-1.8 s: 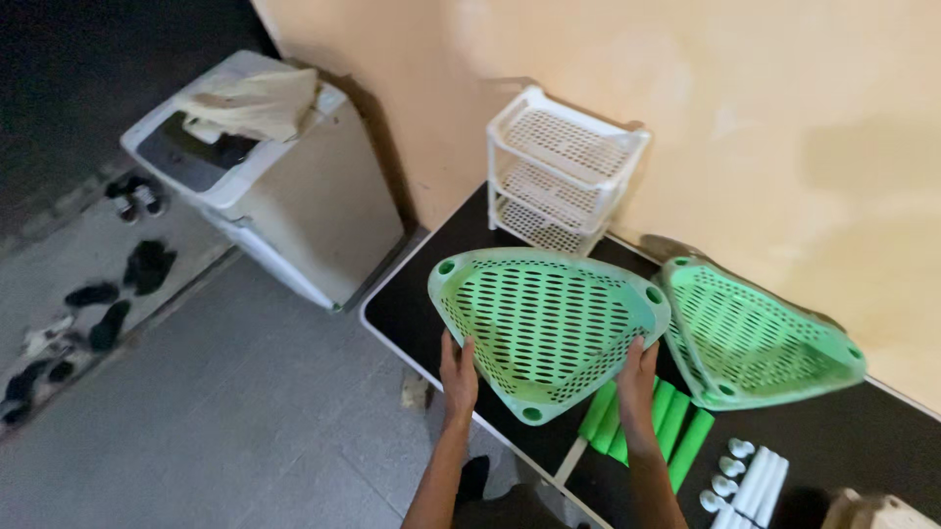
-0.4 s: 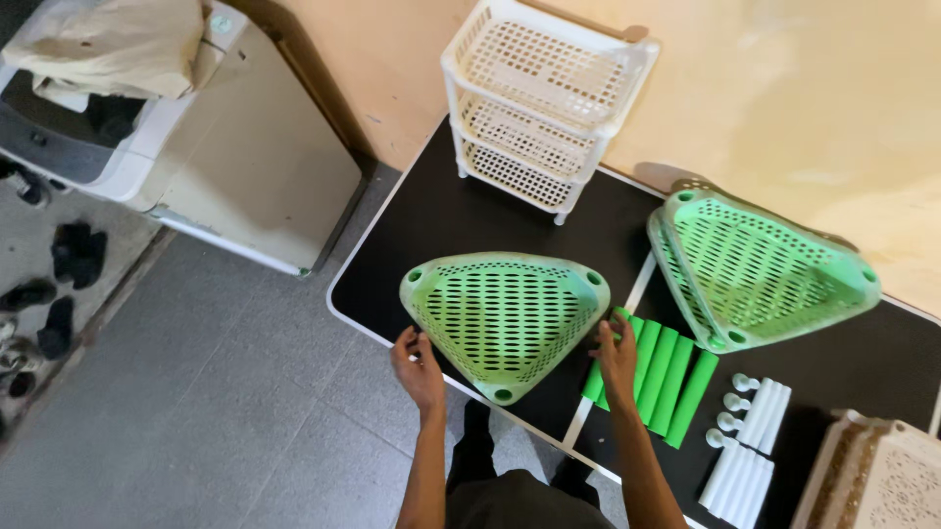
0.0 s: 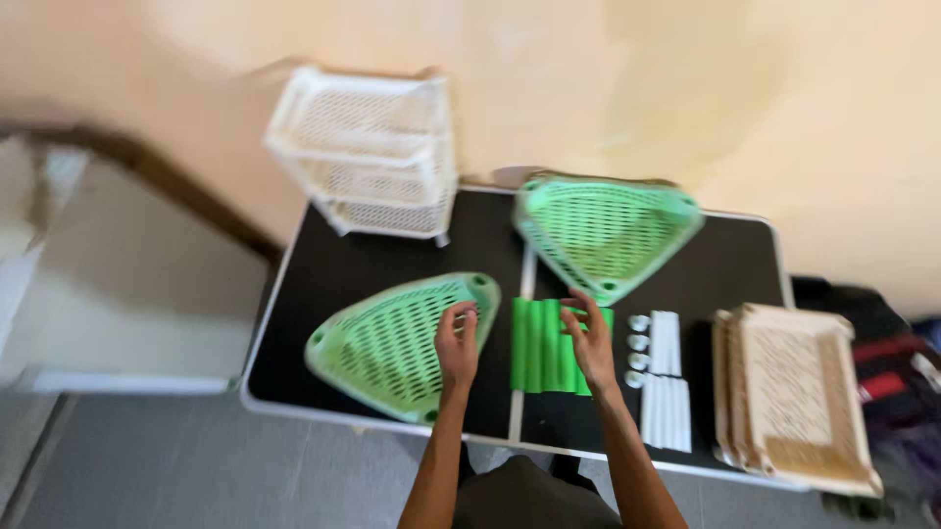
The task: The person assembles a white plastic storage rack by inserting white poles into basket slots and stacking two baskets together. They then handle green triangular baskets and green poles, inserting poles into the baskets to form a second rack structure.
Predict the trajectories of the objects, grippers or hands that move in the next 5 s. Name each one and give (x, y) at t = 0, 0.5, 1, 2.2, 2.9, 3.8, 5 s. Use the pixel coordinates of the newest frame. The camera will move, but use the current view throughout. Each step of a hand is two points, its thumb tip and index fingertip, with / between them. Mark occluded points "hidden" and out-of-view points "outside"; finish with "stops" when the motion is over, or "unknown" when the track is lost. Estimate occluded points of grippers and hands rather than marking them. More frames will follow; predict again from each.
green plastic pole: (606, 341) (606, 341) (605, 343) (640, 267) (599, 301) (619, 326) (517, 341)
left hand: (471, 313)/(472, 304) (626, 342)/(623, 336) (616, 346)/(601, 339) (659, 302)/(642, 269) (626, 321)/(592, 269) (593, 329)/(606, 338) (513, 357)/(506, 316)
right hand: (566, 314)/(571, 292) (670, 352)/(672, 341) (604, 380)/(616, 380) (615, 324)/(640, 306) (598, 327)/(615, 302) (627, 338)/(641, 316) (518, 365)/(508, 333)

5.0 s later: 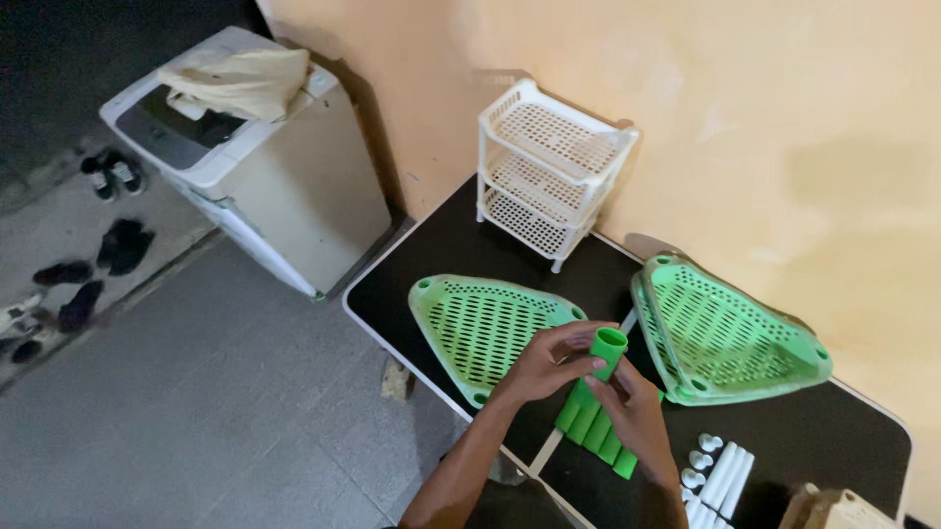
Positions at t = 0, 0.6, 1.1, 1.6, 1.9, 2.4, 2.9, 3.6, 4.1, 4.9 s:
green triangular basket: (488, 332) (488, 332) (500, 325) (497, 301) (548, 245) (768, 292) (826, 352) (774, 367) (766, 343) (754, 343)
green plastic pole: (600, 363) (502, 346) (499, 350) (542, 322) (655, 308) (924, 455) outside (869, 450) (908, 471) (877, 448)
left hand: (600, 364)/(611, 329) (443, 361)/(440, 352) (497, 402)/(475, 379) (499, 381)/(492, 358) (531, 354)/(531, 324) (695, 382)/(708, 356) (744, 430)/(756, 400) (726, 422)/(724, 384) (721, 414)/(721, 367) (703, 407)/(760, 376)
right hand: (590, 382)/(595, 353) (494, 361)/(493, 342) (490, 358)/(493, 344) (532, 332)/(535, 316) (638, 314)/(650, 297) (909, 450)/(928, 443) outside (872, 448)/(863, 444) (900, 465)/(901, 471) (851, 437)/(857, 439)

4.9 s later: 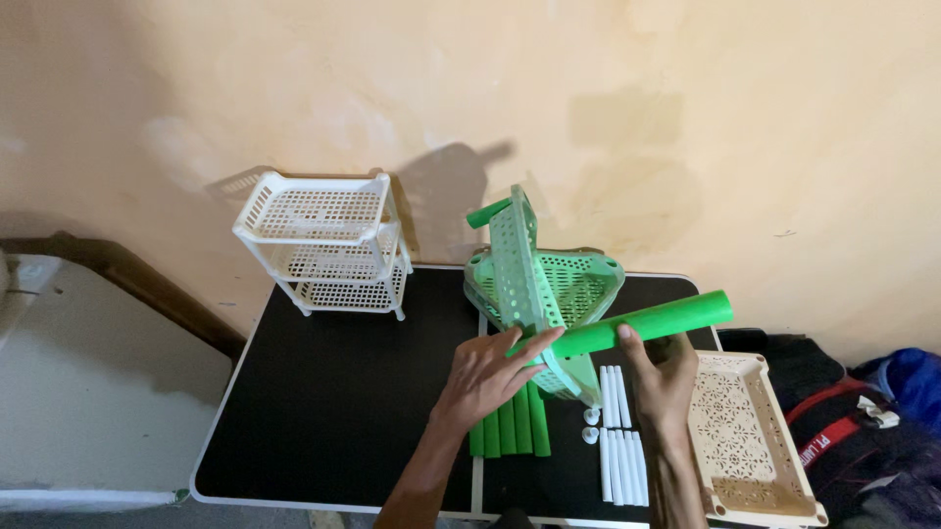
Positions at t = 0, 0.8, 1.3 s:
green triangular basket: (537, 301) (585, 307) (574, 363)
green plastic pole: (641, 325) (541, 310) (503, 336)
left hand: (540, 371)/(550, 325) (521, 362)/(507, 328) (485, 367)/(480, 333)
right hand: (624, 328)/(631, 326) (583, 358)/(586, 326) (632, 333)/(630, 313)

